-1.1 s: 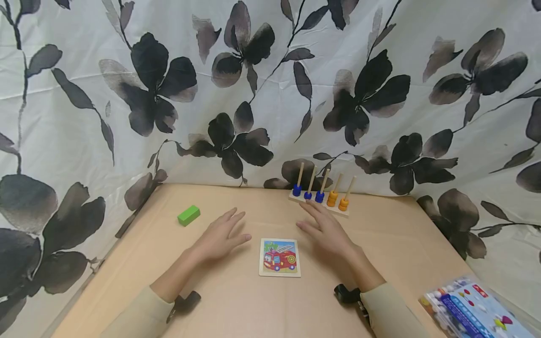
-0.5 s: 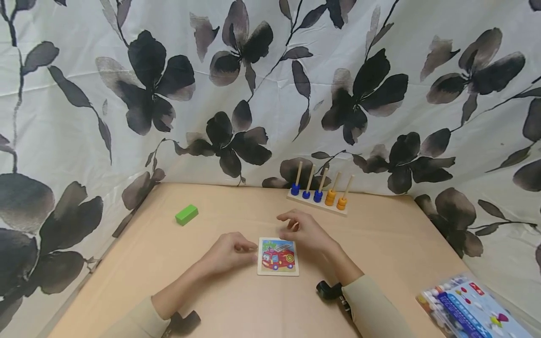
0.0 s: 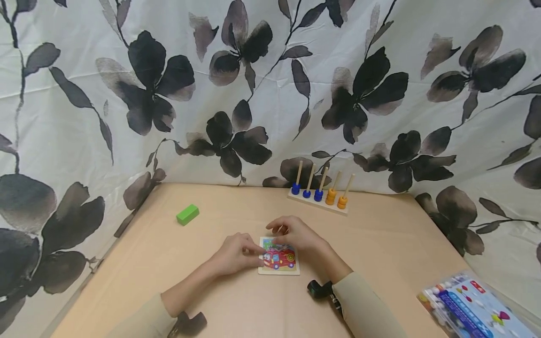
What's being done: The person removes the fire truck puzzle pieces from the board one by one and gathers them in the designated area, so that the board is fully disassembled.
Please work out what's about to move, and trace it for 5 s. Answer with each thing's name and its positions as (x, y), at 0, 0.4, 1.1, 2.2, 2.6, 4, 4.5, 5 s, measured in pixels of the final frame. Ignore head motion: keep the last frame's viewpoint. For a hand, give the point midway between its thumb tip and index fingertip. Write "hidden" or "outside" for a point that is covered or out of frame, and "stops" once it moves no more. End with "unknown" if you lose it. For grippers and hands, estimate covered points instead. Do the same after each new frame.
right hand: (268, 236) (265, 244) (263, 245) (264, 245) (263, 247) (263, 245) (264, 240) (272, 236)

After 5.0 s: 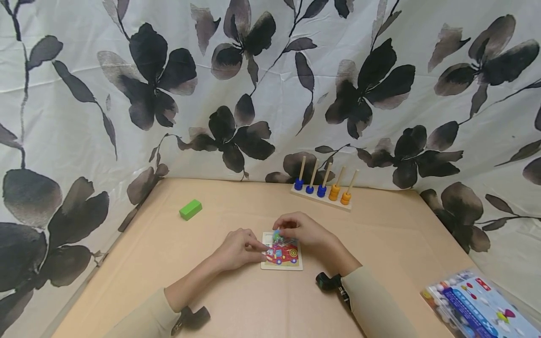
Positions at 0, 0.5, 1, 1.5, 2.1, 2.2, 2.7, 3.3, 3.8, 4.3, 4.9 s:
green and blue corner puzzle piece: (276, 236) (291, 231) (306, 222) (312, 222) (314, 225) stops
right hand: (274, 232) (291, 227) (306, 217) (312, 217) (313, 220) (314, 221) (313, 223) (313, 224) (313, 225) (313, 221) (303, 219)

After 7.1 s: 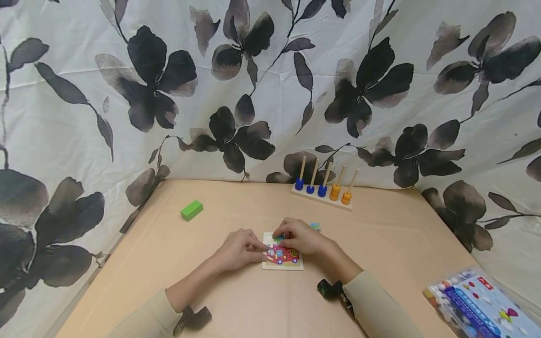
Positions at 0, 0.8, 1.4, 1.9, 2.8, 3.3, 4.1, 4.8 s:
blue and green edge puzzle piece: (281, 238) (281, 239) (281, 237) (279, 237) (282, 236) (287, 233) (301, 223) (315, 220)
right hand: (274, 242) (273, 243) (274, 242) (273, 241) (278, 235) (283, 232) (300, 222) (314, 216)

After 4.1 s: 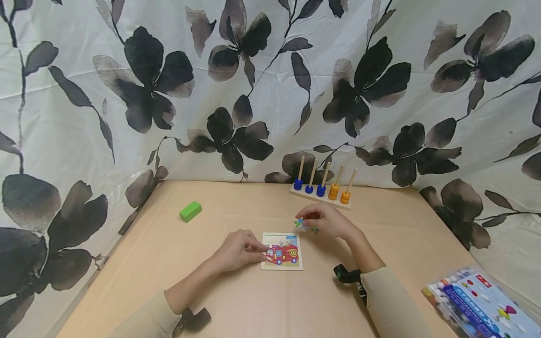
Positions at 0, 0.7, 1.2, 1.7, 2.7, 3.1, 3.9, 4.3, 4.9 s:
blue and green edge puzzle piece: (300, 223) (313, 220) (323, 220) (327, 223) stops
right hand: (299, 222) (313, 216) (322, 216) (326, 220) (325, 224) (325, 224) (325, 225) (325, 222) (319, 215)

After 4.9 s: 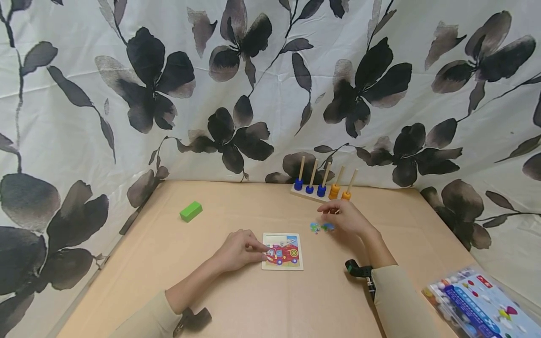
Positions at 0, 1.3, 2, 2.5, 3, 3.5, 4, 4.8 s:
right hand: (319, 215) (292, 230) (287, 241) (287, 245) (287, 247) (287, 246) (287, 245) (288, 239)

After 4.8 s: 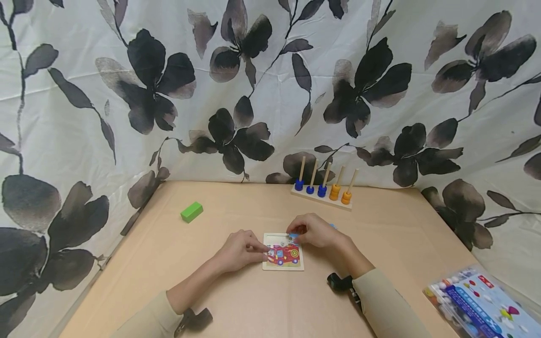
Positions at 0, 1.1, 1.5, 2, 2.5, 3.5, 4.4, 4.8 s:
blue puzzle piece with ladder: (293, 237) (304, 232) (312, 228) (319, 225) (327, 223) (340, 227) (345, 228) (345, 227)
right hand: (289, 239) (302, 228) (308, 224) (317, 220) (325, 219) (339, 223) stops

